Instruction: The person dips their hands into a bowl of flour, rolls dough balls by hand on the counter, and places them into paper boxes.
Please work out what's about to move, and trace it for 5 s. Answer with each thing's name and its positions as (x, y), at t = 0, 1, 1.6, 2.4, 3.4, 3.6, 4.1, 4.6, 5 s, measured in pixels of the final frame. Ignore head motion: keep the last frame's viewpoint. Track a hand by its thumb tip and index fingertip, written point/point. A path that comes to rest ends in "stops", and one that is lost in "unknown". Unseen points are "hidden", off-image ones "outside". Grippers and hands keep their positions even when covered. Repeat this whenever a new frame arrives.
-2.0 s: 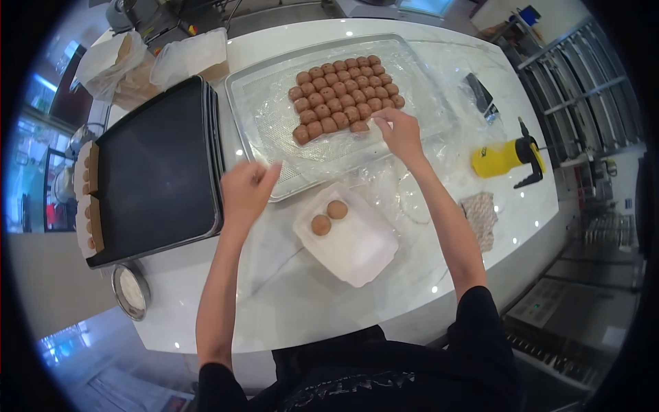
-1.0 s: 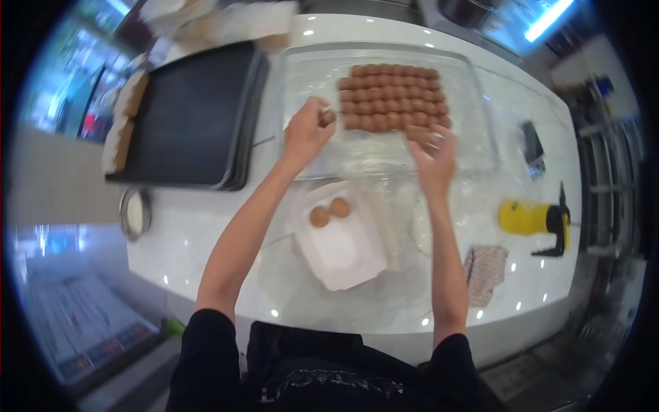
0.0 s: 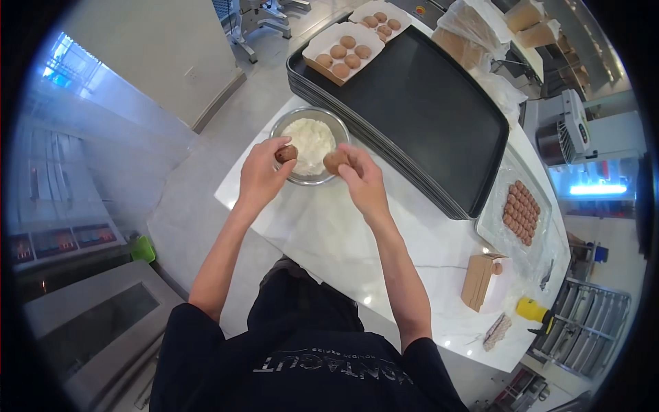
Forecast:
brown dough ball: (286, 153) (386, 187) (404, 214) (360, 216) hidden hidden hidden hidden hidden
brown dough ball: (335, 162) (466, 244) (419, 227) (416, 245) hidden hidden hidden hidden hidden
left hand: (293, 163)/(288, 140) (361, 197)/(369, 193) (404, 212)/(403, 198) (356, 212)/(355, 201) (350, 223)/(357, 212) (344, 236)/(356, 226) (344, 235)/(355, 219) (345, 244)/(358, 230) (371, 225)/(379, 207)
right hand: (341, 169)/(340, 148) (449, 256)/(455, 249) (424, 226)/(436, 223) (419, 251)/(434, 248) (399, 268)/(403, 261) (385, 272)/(393, 263) (382, 264)/(397, 251) (371, 260)/(385, 248) (387, 247)/(404, 237)

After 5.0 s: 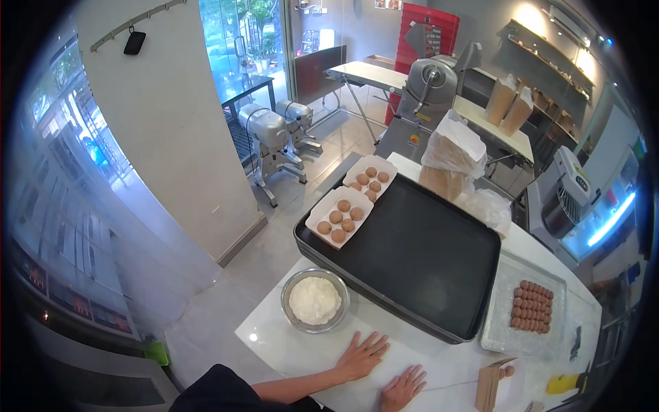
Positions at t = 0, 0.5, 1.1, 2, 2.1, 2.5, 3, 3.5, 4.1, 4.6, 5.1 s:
left hand: (379, 360)/(386, 345) (346, 372)/(352, 357) (370, 365)/(373, 348) (357, 376)/(365, 361) (361, 363)/(367, 348) (355, 376)/(363, 364) (352, 367)/(360, 354) (351, 360)/(358, 346) (375, 354)/(381, 341) (367, 368)/(372, 355) (358, 386)/(367, 365)
right hand: (396, 377)/(413, 366) (395, 393)/(407, 380) (408, 386)/(414, 373) (402, 407)/(409, 394) (411, 398)/(418, 385) (402, 404)/(407, 393) (405, 395)/(409, 385) (413, 389)/(417, 379) (411, 382)/(415, 373) (406, 388)/(408, 383) (410, 391)/(409, 392)

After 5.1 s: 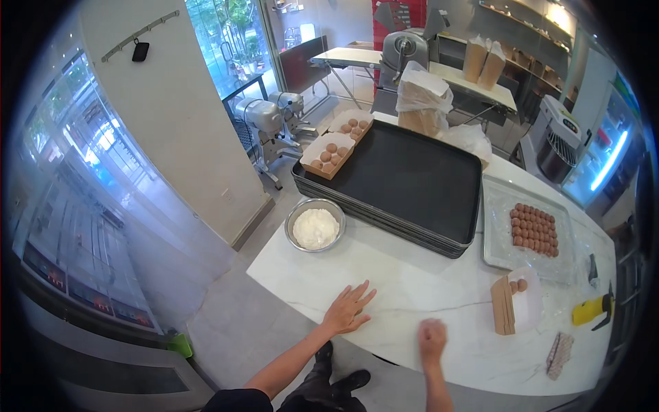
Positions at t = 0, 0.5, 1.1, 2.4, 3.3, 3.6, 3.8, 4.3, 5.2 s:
brown dough ball: hidden (355, 307) (356, 307) (336, 307) hidden hidden hidden hidden hidden
brown dough ball: hidden (429, 317) (427, 331) (517, 302) (523, 300) stops
left hand: (368, 317)/(373, 291) (366, 314)/(362, 282) (365, 315)/(365, 287) (341, 312)/(329, 301) (377, 316)/(377, 301) (342, 306)/(342, 287) (341, 308)/(342, 289) unknown
right hand: (423, 323)/(422, 324) (425, 314)/(428, 316) (416, 335)/(435, 323) (512, 308)/(520, 300) (418, 338)/(432, 326) (429, 316)/(440, 307) (424, 336)/(430, 325) (419, 340)/(429, 326) (429, 320)/(437, 308)

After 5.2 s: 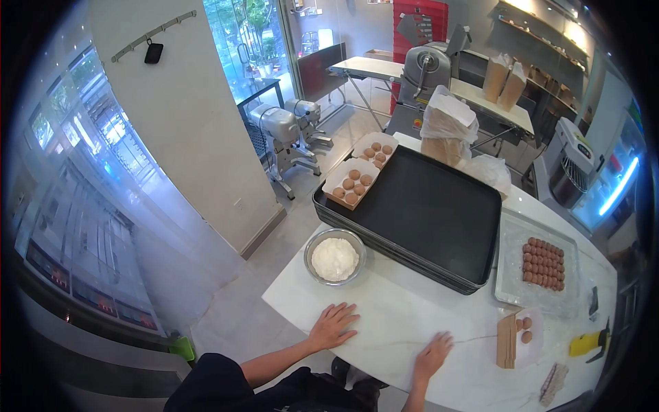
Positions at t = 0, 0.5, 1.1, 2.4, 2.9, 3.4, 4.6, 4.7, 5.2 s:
brown dough ball: hidden hidden hidden hidden hidden hidden (434, 353) (428, 355) (423, 367)
right hand: (435, 346)/(444, 335) (421, 354)/(427, 344) (430, 343)/(440, 334) (446, 340)/(456, 329) (438, 342)/(444, 333) (424, 349)/(427, 343) (428, 357)/(442, 345) (421, 362)/(434, 349) (420, 371)/(425, 358)

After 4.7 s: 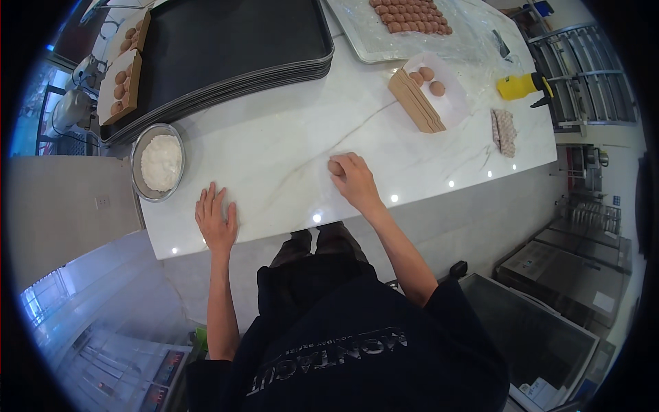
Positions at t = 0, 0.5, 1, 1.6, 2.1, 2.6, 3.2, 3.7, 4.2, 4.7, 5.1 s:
brown dough ball: (336, 167) (341, 182) (349, 195) (425, 97) (431, 95) stops
left hand: (231, 204)/(223, 189) (231, 204)/(224, 190) (232, 203)/(225, 188) (223, 208)/(215, 192) (236, 180)/(216, 170) (314, 155)/(309, 146) (207, 238)/(208, 227) (195, 233)/(200, 223) (239, 176)/(234, 163) (260, 140)/(243, 111) (253, 141)/(235, 118)
right hand: (336, 177)/(337, 155) (343, 187)/(336, 171) (355, 196)/(350, 179) (423, 103)/(424, 83) (457, 100)/(463, 84) (332, 140)/(329, 109) (179, 163)/(175, 159) (193, 134)/(189, 130) (303, 126)/(321, 102) (311, 127)/(335, 94) (311, 140)/(329, 105)

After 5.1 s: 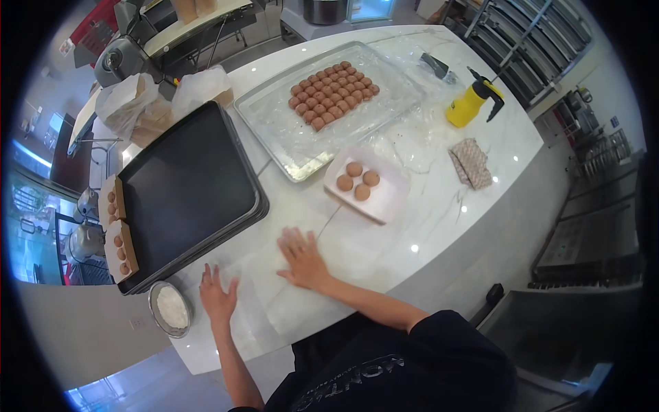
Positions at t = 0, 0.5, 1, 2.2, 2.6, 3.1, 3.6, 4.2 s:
brown dough ball: (374, 90) (374, 90) (365, 98) (345, 149) (314, 209) (332, 238) (287, 302) hidden
brown dough ball: (367, 94) (367, 94) (367, 94) (367, 94) (362, 100) (370, 93) (378, 78) (293, 259)
left hand: (233, 282)/(214, 266) (307, 172)/(301, 159) (323, 165)/(315, 154) (333, 153)/(333, 149) (302, 208)/(304, 200) (322, 238)/(322, 232) (280, 300)/(279, 294) (282, 281)/(268, 266)
right hand: (277, 271)/(280, 236) (360, 95)/(358, 90) (354, 86)/(360, 84) (350, 142)/(341, 132) (357, 93)/(366, 95) (362, 94)/(366, 93) (373, 81)/(374, 73) (302, 265)/(292, 248)

